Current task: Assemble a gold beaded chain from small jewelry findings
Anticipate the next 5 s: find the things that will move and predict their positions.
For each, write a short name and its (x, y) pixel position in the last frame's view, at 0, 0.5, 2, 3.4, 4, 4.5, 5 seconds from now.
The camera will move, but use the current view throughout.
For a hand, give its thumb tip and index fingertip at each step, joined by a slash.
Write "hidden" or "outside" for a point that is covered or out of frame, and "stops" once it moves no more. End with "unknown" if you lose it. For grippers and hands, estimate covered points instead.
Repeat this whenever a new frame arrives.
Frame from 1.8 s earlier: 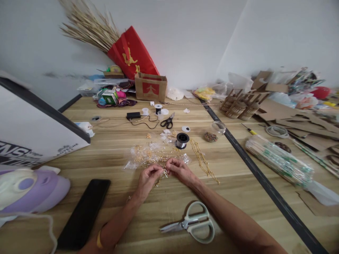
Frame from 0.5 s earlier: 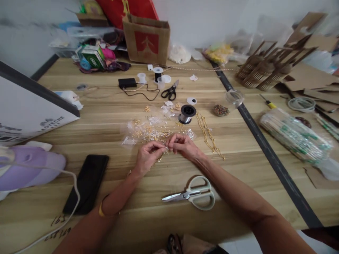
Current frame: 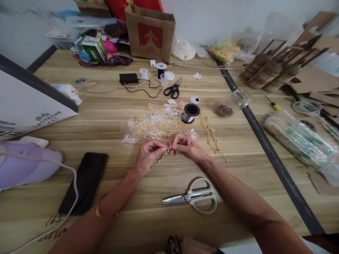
right hand: (173, 147)/(176, 148) (170, 146)/(174, 147) (169, 145)/(170, 147) (165, 151)/(168, 153) (164, 152)/(166, 153) (164, 153)/(167, 153) (167, 154)/(169, 153)

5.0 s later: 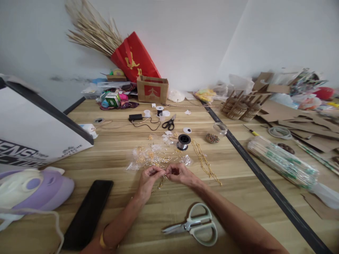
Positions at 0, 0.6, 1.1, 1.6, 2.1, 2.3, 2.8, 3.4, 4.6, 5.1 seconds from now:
right hand: (165, 177)/(168, 176) (166, 171)/(165, 171) (166, 170)/(167, 173) (168, 169)/(169, 170) (168, 170)/(167, 169) (169, 169)/(168, 168) (168, 168)/(167, 169) (167, 171)/(168, 173) stops

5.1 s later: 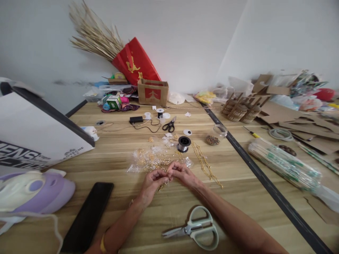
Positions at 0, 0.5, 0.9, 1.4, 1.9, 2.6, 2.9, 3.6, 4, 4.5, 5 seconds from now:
left hand: (170, 179)/(167, 177) (170, 180)/(168, 180) (170, 181)/(167, 182) (169, 180)/(166, 180) (166, 177)/(163, 178) (166, 176)/(164, 177) (165, 174)/(165, 176) (163, 173)/(161, 176) (164, 178)/(165, 180) stops
right hand: (169, 172)/(169, 175) (169, 172)/(169, 174) (167, 173)/(166, 172) (167, 172)/(166, 170) (168, 172)/(166, 170) (167, 171)/(168, 174) (167, 170)/(168, 173) (167, 180)/(163, 180) (167, 181)/(160, 179) (165, 175)/(166, 177) (165, 174)/(166, 175)

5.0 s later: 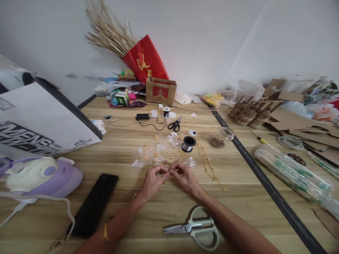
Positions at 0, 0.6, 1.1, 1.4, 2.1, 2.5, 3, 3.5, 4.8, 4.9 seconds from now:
right hand: (170, 171)/(170, 172) (170, 171)/(168, 171) (170, 171)/(171, 173) (171, 172)/(170, 174) (172, 171)/(172, 176) (173, 172)/(172, 175) (171, 172)/(172, 176) (172, 175)/(173, 179) (172, 173)/(172, 175) (172, 172)/(173, 175)

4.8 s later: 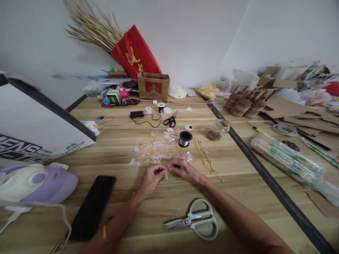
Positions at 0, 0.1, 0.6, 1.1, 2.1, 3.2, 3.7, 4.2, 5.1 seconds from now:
gold beaded chain with clasp: (164, 176) (164, 176) (165, 173) (166, 175) (160, 178) (160, 180) (161, 179) (161, 178) (159, 182)
left hand: (167, 171)/(167, 172) (167, 171)/(168, 172) (166, 173)/(168, 171) (168, 172)/(167, 175) (160, 163)/(157, 166) (166, 167)/(162, 171) (164, 166)/(161, 169) (167, 170)/(163, 169) (167, 171)/(159, 171)

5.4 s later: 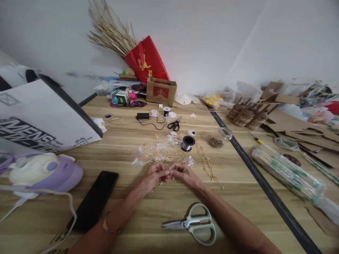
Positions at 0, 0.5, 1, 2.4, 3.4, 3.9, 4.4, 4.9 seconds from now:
left hand: (171, 172)/(163, 171) (171, 176)/(167, 172) (172, 175)/(168, 172) (170, 171)/(168, 174) (173, 178)/(170, 181) (171, 172)/(169, 178) (170, 170)/(168, 175) (169, 169)/(167, 174)
right hand: (169, 173)/(168, 175) (171, 170)/(170, 175) (170, 171)/(170, 174) (173, 168)/(175, 171) (170, 172)/(170, 173) (175, 164)/(173, 158) (172, 169)/(169, 170) (169, 173)/(168, 175)

